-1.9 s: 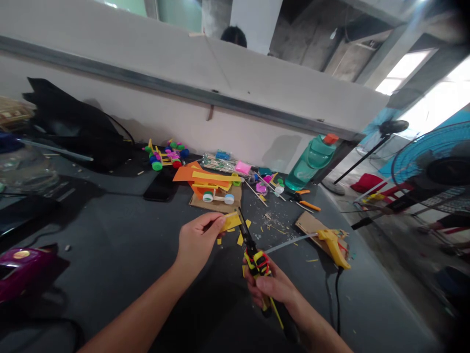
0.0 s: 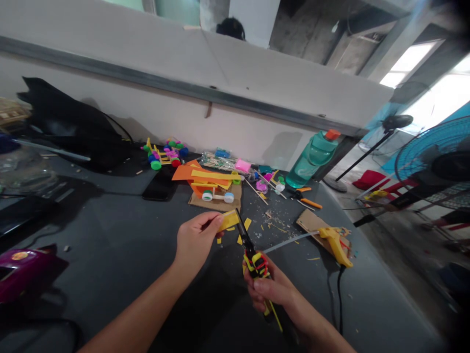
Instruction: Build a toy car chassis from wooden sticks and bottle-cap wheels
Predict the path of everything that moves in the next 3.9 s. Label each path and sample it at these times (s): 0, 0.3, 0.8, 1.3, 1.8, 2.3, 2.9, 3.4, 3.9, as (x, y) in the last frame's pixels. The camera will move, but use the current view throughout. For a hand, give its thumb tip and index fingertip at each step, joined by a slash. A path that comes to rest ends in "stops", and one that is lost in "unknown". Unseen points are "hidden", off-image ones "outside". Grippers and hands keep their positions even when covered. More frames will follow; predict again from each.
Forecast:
small yellow paper rectangle: (228, 220) (228, 220) (228, 220) (228, 219) (229, 219) (228, 220) (234, 229) (251, 244) (251, 245)
black and yellow cutting pliers: (257, 265) (257, 266) (257, 266) (258, 267) (268, 256) (294, 224) (264, 212) (270, 211) (270, 211)
left hand: (222, 216)/(225, 217) (222, 217)/(225, 218) (223, 216)/(225, 217) (223, 216)/(225, 217) (223, 215)/(224, 216) (224, 215)/(224, 217) (230, 224)/(233, 228) (248, 241)/(250, 240) (247, 240)/(246, 239)
right hand: (253, 283)/(247, 264) (253, 284)/(248, 267) (253, 283)/(249, 267) (253, 284)/(248, 266) (265, 260)/(257, 253) (283, 235)/(287, 211) (268, 220)/(261, 203) (255, 238)/(254, 240) (258, 238)/(257, 241)

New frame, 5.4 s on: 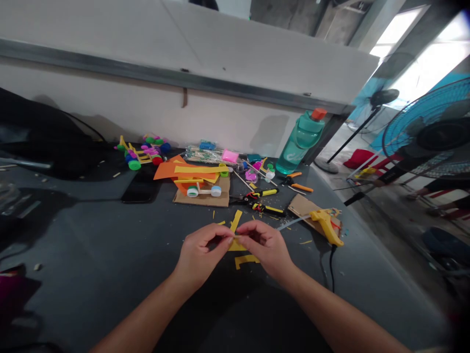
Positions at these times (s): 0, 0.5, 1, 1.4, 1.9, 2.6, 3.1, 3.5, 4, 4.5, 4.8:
left hand: (229, 238)/(232, 240) (239, 242)/(238, 246) (236, 237)/(236, 248) (235, 239)/(237, 245) (236, 242)/(237, 245) (233, 241)/(234, 248) (232, 241)/(233, 246) (233, 241)/(233, 245) (234, 240)/(234, 249) (233, 241)/(233, 245) (232, 242)/(232, 245)
right hand: (240, 239)/(238, 233) (244, 237)/(241, 239) (243, 238)/(237, 243) (239, 242)/(236, 238) (242, 234)/(242, 241) (241, 236)/(241, 243) (240, 237)/(241, 244) (239, 239)/(240, 244) (240, 239)/(242, 243) stops

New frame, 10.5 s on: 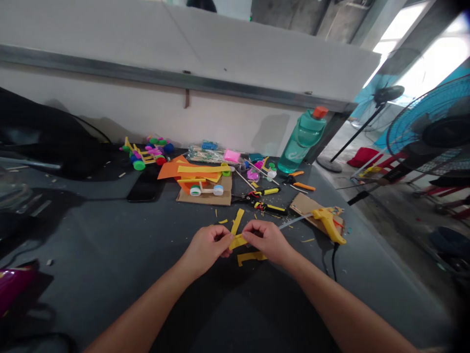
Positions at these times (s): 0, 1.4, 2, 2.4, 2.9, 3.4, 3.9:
small yellow paper rectangle: (237, 241) (240, 238) (233, 229) (229, 223) (228, 223) (228, 224) (223, 222)
yellow hot glue gun: (327, 223) (327, 223) (327, 223) (325, 217) (340, 211) (305, 195) (254, 233)
notched L-shaped yellow paper strip: (251, 256) (251, 256) (251, 256) (251, 256) (258, 280) (255, 323) (255, 323)
left hand: (234, 236)/(232, 245) (234, 233)/(233, 244) (225, 223)/(224, 237) (221, 220)/(222, 232) (221, 220)/(222, 230) (219, 221)/(220, 233) (216, 220)/(219, 228)
right hand: (243, 235)/(243, 239) (244, 232)/(246, 237) (263, 209)/(260, 213) (320, 220)/(335, 220) (338, 227)/(342, 217) (295, 207)/(287, 201) (251, 245)/(246, 245)

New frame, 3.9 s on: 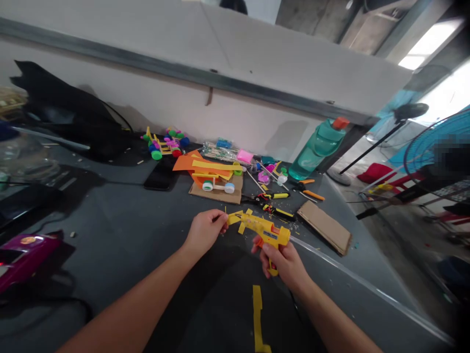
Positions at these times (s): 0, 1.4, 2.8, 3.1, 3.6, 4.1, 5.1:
right hand: (261, 243)/(254, 243) (254, 248)/(253, 257) (264, 242)/(262, 254) (264, 241)/(261, 254) (259, 246)/(258, 258) (258, 247)/(257, 257) (261, 243)/(261, 256)

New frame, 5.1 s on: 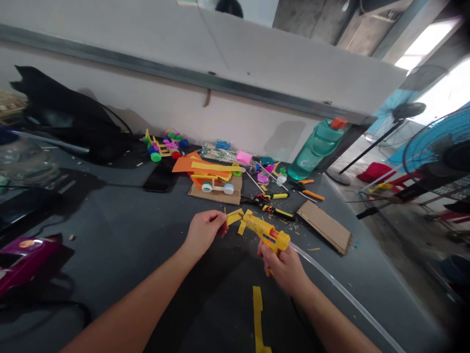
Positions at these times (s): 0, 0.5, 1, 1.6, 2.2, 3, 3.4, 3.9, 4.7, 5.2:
small yellow paper rectangle: (234, 217) (232, 212) (233, 212) (240, 218) (253, 244) (255, 251) stops
yellow hot glue gun: (268, 233) (272, 231) (314, 215) (323, 225) (333, 235) stops
left hand: (228, 215)/(228, 226) (226, 211)/(226, 221) (226, 211)/(226, 220) (231, 216)/(231, 228) (246, 238)/(243, 248) (248, 242)/(245, 253) stops
right hand: (260, 244)/(260, 257) (264, 239)/(262, 250) (300, 220)/(297, 219) unknown

